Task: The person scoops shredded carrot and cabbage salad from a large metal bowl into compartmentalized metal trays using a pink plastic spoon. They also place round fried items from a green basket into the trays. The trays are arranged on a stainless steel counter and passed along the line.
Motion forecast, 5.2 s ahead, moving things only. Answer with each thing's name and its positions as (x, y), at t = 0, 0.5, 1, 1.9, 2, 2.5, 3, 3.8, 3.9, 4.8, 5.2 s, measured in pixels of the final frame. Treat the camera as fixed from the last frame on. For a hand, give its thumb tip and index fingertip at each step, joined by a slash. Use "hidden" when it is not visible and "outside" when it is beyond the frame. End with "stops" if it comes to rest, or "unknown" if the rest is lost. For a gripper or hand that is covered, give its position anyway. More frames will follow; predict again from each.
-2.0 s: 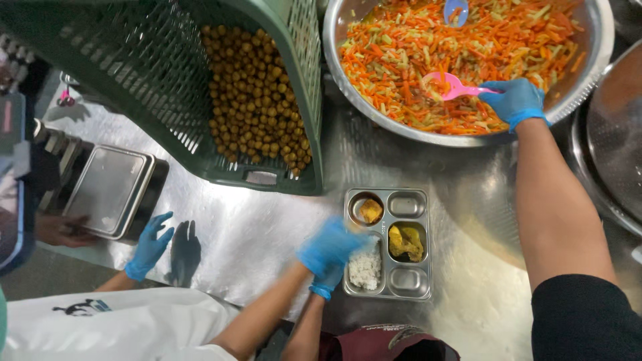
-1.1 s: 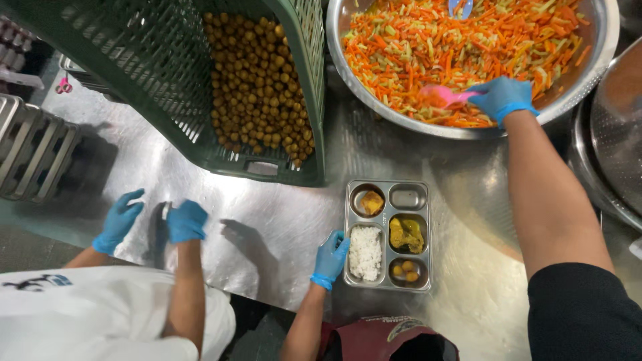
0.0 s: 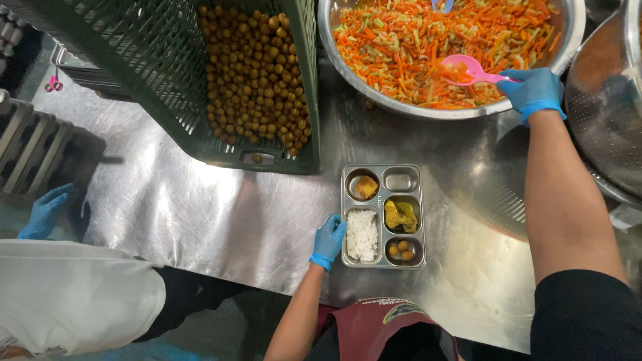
pink plastic spoon: (475, 72) (454, 95) (422, 178) (412, 195) (413, 195) (436, 209) (433, 213) (433, 213) (430, 210) (478, 193) (459, 193)
metal compartment tray: (383, 216) (384, 216) (388, 225) (363, 242) (352, 244) (312, 246) (247, 234) hidden hidden hidden hidden
left hand: (346, 221)/(341, 220) (347, 221)/(342, 221) (347, 229)/(343, 226) (321, 243)/(317, 240) (310, 245)/(306, 242) (281, 262)/(274, 256) (381, 274)/(372, 281) (365, 263)/(351, 270) (362, 261)/(348, 268) (418, 262)/(404, 271) (396, 242)/(383, 252)
right hand: (496, 81)/(504, 73) (491, 103)/(493, 90) (456, 191)/(441, 184) (432, 217)/(433, 204) (432, 221)/(430, 208) (452, 240)/(450, 228) (449, 246)/(447, 232) (445, 249)/(443, 234) (442, 244)/(440, 231) (500, 224)/(491, 212) (478, 225)/(473, 213)

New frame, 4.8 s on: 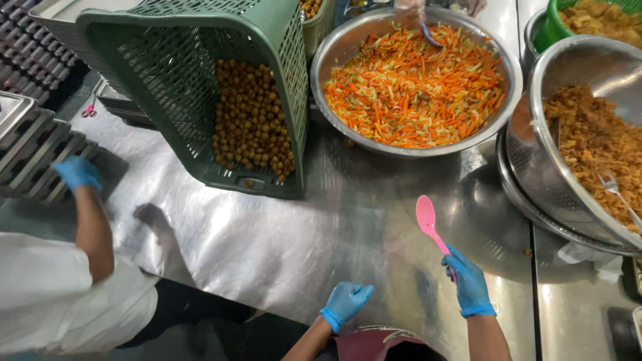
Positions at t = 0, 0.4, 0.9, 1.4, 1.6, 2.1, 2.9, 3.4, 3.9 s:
pink plastic spoon: (431, 228) (415, 227) (413, 227) (417, 200) (437, 146) (394, 130) (423, 119) (459, 192) (575, 313)
metal compartment tray: hidden hidden hidden hidden (551, 296) (551, 296) (551, 296) (551, 296) (544, 336)
left hand: (371, 289)/(360, 299) (354, 269)/(343, 279) (353, 268)/(343, 276) (343, 277)/(332, 287) (343, 275)/(332, 285) (329, 259)/(320, 271) (348, 266)/(335, 277) (456, 311)/(452, 310) (488, 320)/(492, 320)
right hand: (449, 258)/(444, 248) (429, 257)/(427, 247) (424, 256)/(425, 246) (430, 224)/(435, 214) (455, 168)/(458, 159) (402, 131)/(402, 127) (441, 127)/(446, 123) (483, 214)/(486, 206) (599, 348)/(607, 343)

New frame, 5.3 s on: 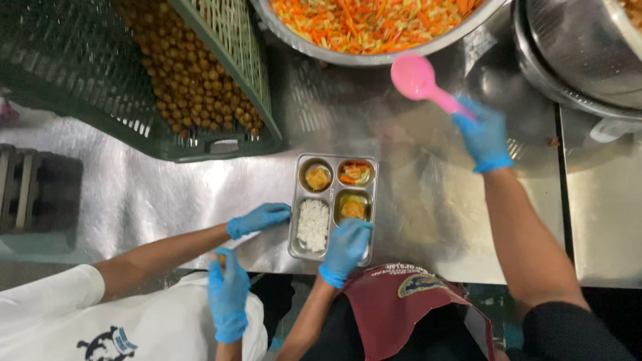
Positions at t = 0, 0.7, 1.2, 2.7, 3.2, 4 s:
pink plastic spoon: (428, 88) (370, 17) (401, 2) (414, 31) (425, 32) (416, 33)
metal compartment tray: (334, 209) (123, 169) (123, 169) (123, 169) hidden hidden
left hand: (367, 237)/(370, 231) (383, 188)/(383, 182) (368, 184)/(369, 179) (361, 213)/(365, 207) (365, 217)/(370, 211) (365, 220)/(369, 215)
right hand: (455, 115)/(459, 100) (375, 17)/(377, 12) (421, 1)/outside (437, 41)/(433, 36) (442, 52)/(435, 40) (432, 54)/(431, 43)

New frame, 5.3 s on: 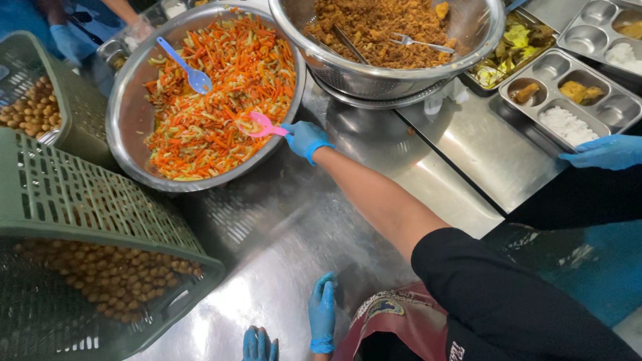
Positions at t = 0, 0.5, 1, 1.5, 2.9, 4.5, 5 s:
pink plastic spoon: (265, 126) (265, 127) (265, 126) (266, 128) (267, 126) (266, 129) (306, 142)
left hand: (329, 284)/(331, 275) (329, 283)/(331, 275) (329, 283)/(331, 275) (331, 284)/(332, 276) (333, 280)/(332, 273) (357, 290)/(359, 283) (401, 260)/(399, 252)

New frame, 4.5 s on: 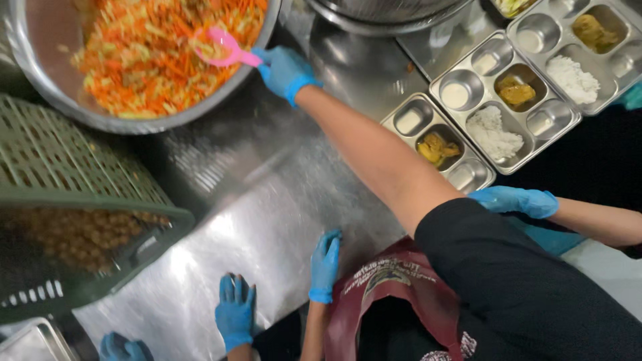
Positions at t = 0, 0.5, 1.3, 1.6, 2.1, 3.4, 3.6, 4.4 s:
pink plastic spoon: (229, 51) (282, 73) (364, 106) (353, 144) (299, 170) (197, 55) (201, 37) (204, 25)
metal compartment tray: (436, 147) (436, 147) (376, 190) (338, 212) (304, 229) (83, 354) stops
left hand: (336, 240)/(337, 233) (383, 212)/(381, 204) (343, 219)/(337, 220) (308, 239)/(302, 241) (279, 259)/(274, 259) (259, 267)/(258, 265) (241, 281)/(239, 274) (272, 271)/(274, 271)

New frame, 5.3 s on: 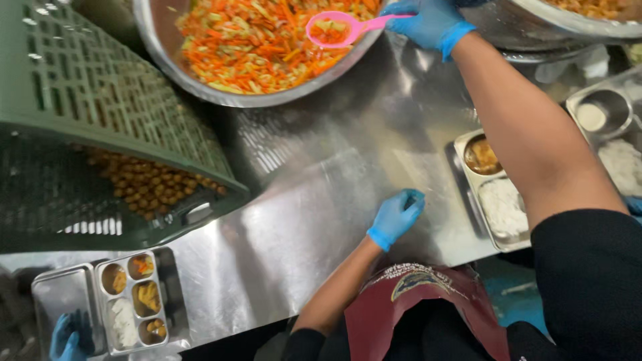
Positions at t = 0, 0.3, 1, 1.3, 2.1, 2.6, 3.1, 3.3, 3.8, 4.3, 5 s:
pink plastic spoon: (350, 27) (419, 72) (479, 159) (401, 181) (310, 154) outside (297, 33) (304, 23) (290, 58) (316, 26) (475, 99)
metal compartment tray: (502, 189) (527, 188) (460, 234) (382, 246) (283, 271) (244, 273) stops
left hand: (421, 202)/(418, 198) (473, 198)/(464, 199) (397, 228)/(396, 230) (339, 252)/(335, 255) (251, 290)/(244, 286) (230, 279)/(218, 276) (327, 227)/(321, 216) (324, 226)/(320, 215) (331, 232)/(329, 223) (346, 230)/(346, 220) (483, 213)/(475, 205)
right hand: (384, 26)/(382, 15) (468, 75)/(463, 63) (524, 162)/(514, 153) (444, 185)/(423, 181) (343, 157)/(337, 144) outside (319, 24)/(321, 12) (334, 14)/(335, 2) (305, 49)/(302, 40) (347, 20)/(348, 8) (527, 110)/(523, 96)

